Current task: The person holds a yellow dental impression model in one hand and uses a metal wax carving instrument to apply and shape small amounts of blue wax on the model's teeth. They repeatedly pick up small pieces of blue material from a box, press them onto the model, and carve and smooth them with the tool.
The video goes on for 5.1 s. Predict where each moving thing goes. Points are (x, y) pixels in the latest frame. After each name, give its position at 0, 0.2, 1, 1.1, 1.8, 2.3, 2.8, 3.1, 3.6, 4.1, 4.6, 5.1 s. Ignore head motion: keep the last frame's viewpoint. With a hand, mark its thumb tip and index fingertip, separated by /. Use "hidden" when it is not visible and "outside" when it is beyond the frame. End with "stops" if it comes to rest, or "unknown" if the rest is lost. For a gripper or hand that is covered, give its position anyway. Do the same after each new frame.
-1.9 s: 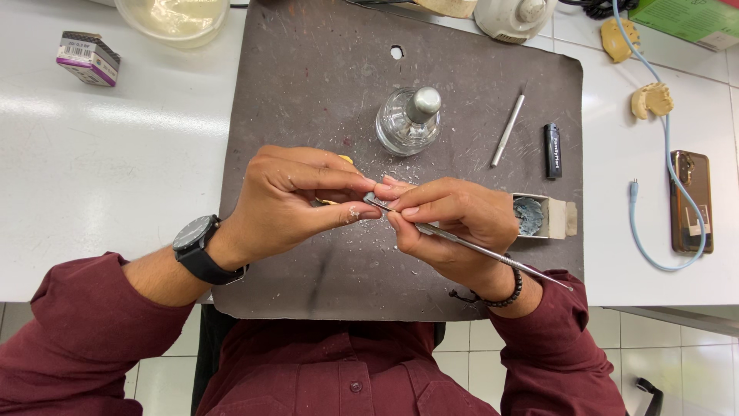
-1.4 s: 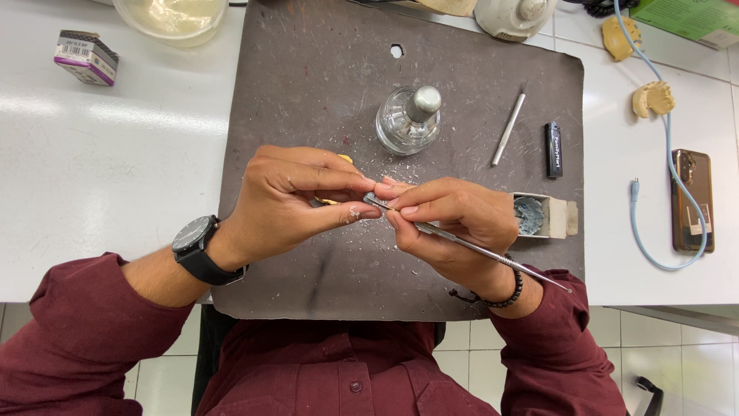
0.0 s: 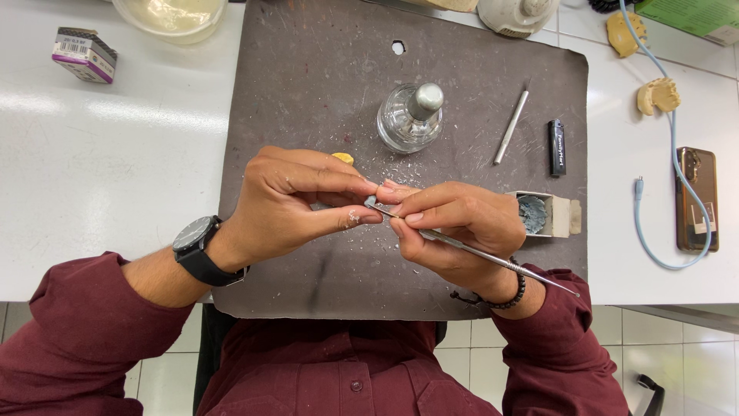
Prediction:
metal wax carving tool: (473, 250) (475, 248) (477, 249) (476, 249) (555, 113) (487, 137) stops
yellow horseshoe-shaped dental model: (342, 158) (342, 158) (342, 158) (342, 158) (342, 158) (342, 158) (342, 158) (332, 176) (350, 194) (353, 194) (358, 210) (353, 218)
small blue wax crown: (371, 201) (372, 200) (371, 201) (372, 201) hidden hidden (411, 150) (404, 162) (383, 172) (384, 174) (386, 185) (386, 193)
left hand: (370, 214)/(375, 188) (371, 215)/(376, 189) (369, 212)/(372, 189) (370, 213)/(373, 190) (366, 195)/(382, 178) (361, 187)/(392, 160) (355, 227)/(334, 133) (345, 200)/(340, 146) (363, 215)/(378, 160) (362, 216)/(377, 160) (366, 249)/(383, 177) (371, 264)/(376, 197)
right hand: (393, 219)/(413, 217) (394, 213)/(417, 213) (393, 217)/(413, 214) (393, 218)/(414, 216) (523, 123)/(533, 93) (404, 179)/(417, 143) (417, 161)/(417, 140) (407, 170)/(409, 148) (379, 184)/(387, 163) (386, 185)/(389, 165) (382, 204)/(389, 171) (384, 219)/(388, 187)

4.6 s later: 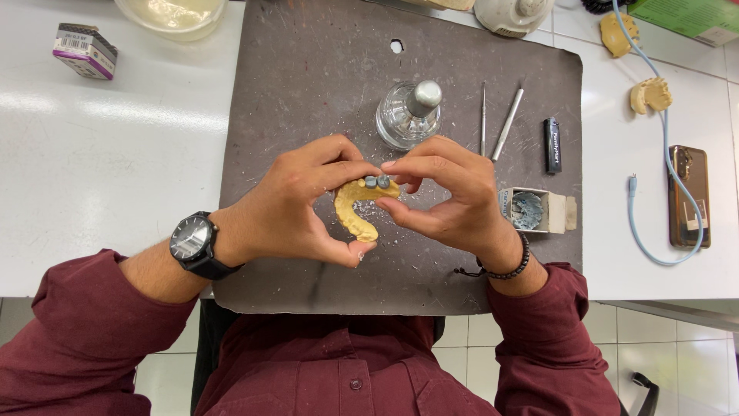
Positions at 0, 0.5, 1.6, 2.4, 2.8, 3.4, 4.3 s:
metal wax carving tool: (483, 134) (483, 134) (483, 134) (483, 134) (471, 140) (479, 203) (471, 226)
yellow horseshoe-shaped dental model: (357, 203) (352, 211) (330, 190) (331, 198) stops
small blue wax crown: (383, 181) (383, 190) (400, 188) (377, 197) (368, 181) stops
left hand: (364, 245)/(381, 173) (369, 259)/(374, 193) (340, 221)/(335, 168) (372, 210)/(374, 189) (366, 197)/(371, 170) (361, 191)/(373, 162) (369, 191)/(383, 167)
right hand: (380, 201)/(387, 168) (382, 215)/(385, 183) (411, 192)/(414, 176) (499, 114)/(509, 105) (473, 163)/(486, 168) (429, 181)/(422, 170) (396, 194)/(407, 190)

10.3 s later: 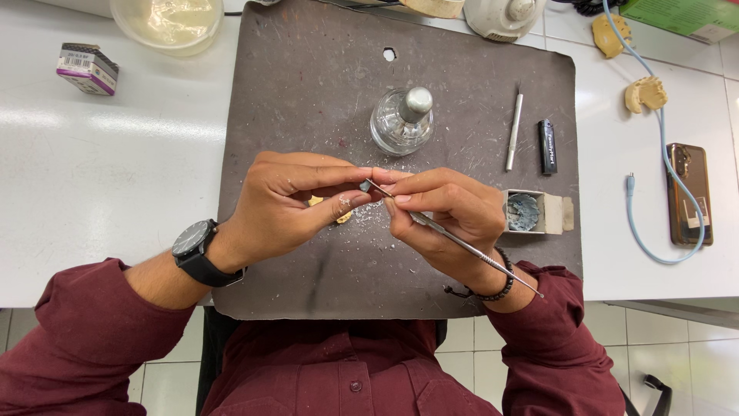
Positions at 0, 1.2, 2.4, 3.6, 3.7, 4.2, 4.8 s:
metal wax carving tool: (455, 238) (455, 243) (517, 104) (431, 108) stops
yellow horseshoe-shaped dental model: (327, 206) (327, 206) (327, 206) (327, 206) (327, 206) (327, 206) (338, 194)
small blue wax crown: (365, 185) (365, 186) (361, 180) (372, 192) (372, 192) (384, 176) (369, 178)
left hand: (361, 198)/(373, 177) (358, 200)/(370, 174) (346, 179)/(369, 174) (354, 196)/(373, 182) (350, 203)/(369, 188) (353, 191)/(323, 194) (347, 223)/(358, 169)
right hand: (387, 199)/(405, 198) (388, 206)/(404, 204) (496, 120)/(503, 105) (383, 199)/(385, 182) (382, 199)/(384, 182) (392, 189)/(393, 165) (374, 189)/(378, 176)

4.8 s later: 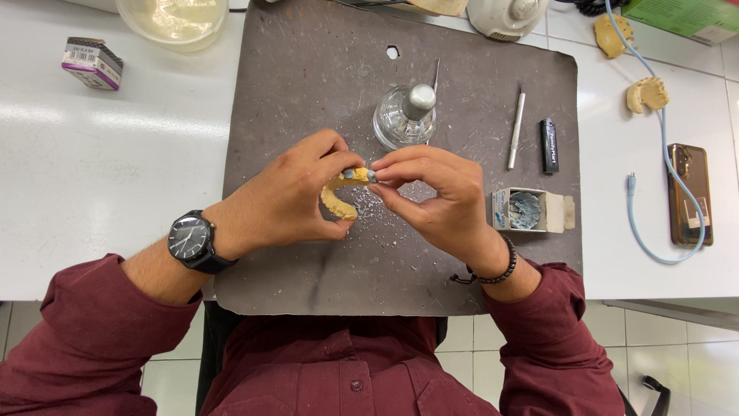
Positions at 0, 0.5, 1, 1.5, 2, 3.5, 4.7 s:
yellow horseshoe-shaped dental model: (341, 191) (348, 190) (348, 192) (351, 195) (355, 200) (369, 176) (384, 120)
small blue wax crown: (372, 176) (373, 174) (373, 177) (377, 178) (382, 176) (394, 170) hidden
left hand: (349, 220)/(361, 167) (358, 218)/(382, 131) (361, 213)/(384, 133) (361, 213)/(386, 148) (367, 242)/(352, 103) (365, 203)/(381, 149) (366, 142)/(384, 95)
right hand: (376, 186)/(381, 173) (376, 185)/(381, 174) (376, 186)/(381, 170) (379, 186)/(381, 169) (373, 207)/(384, 162) (396, 180)/(395, 151) (400, 124)/(406, 108)

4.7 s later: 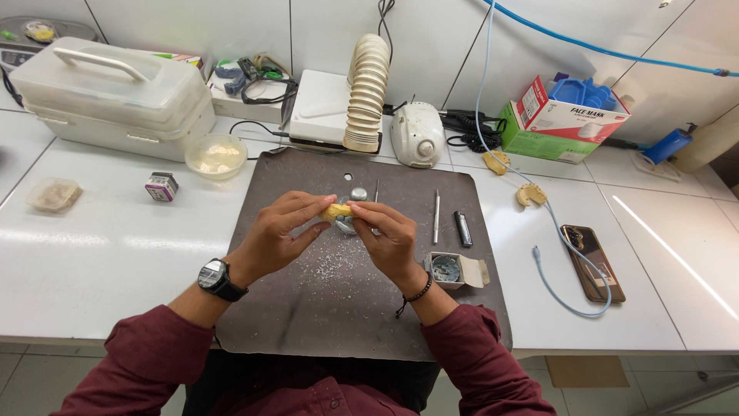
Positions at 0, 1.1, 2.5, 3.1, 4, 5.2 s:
yellow horseshoe-shaped dental model: (336, 211) (318, 217) (329, 232) (328, 238) (330, 243) (329, 237)
left hand: (327, 230)/(335, 197) (310, 220)/(314, 202) (325, 233)/(328, 212) (319, 225)/(328, 221) (325, 230)/(331, 230) (328, 230)/(340, 222)
right hand: (352, 218)/(352, 206) (422, 279)/(420, 270) (346, 235)/(348, 218) (339, 243)/(345, 214) (348, 237)/(347, 221) (342, 241)/(344, 221)

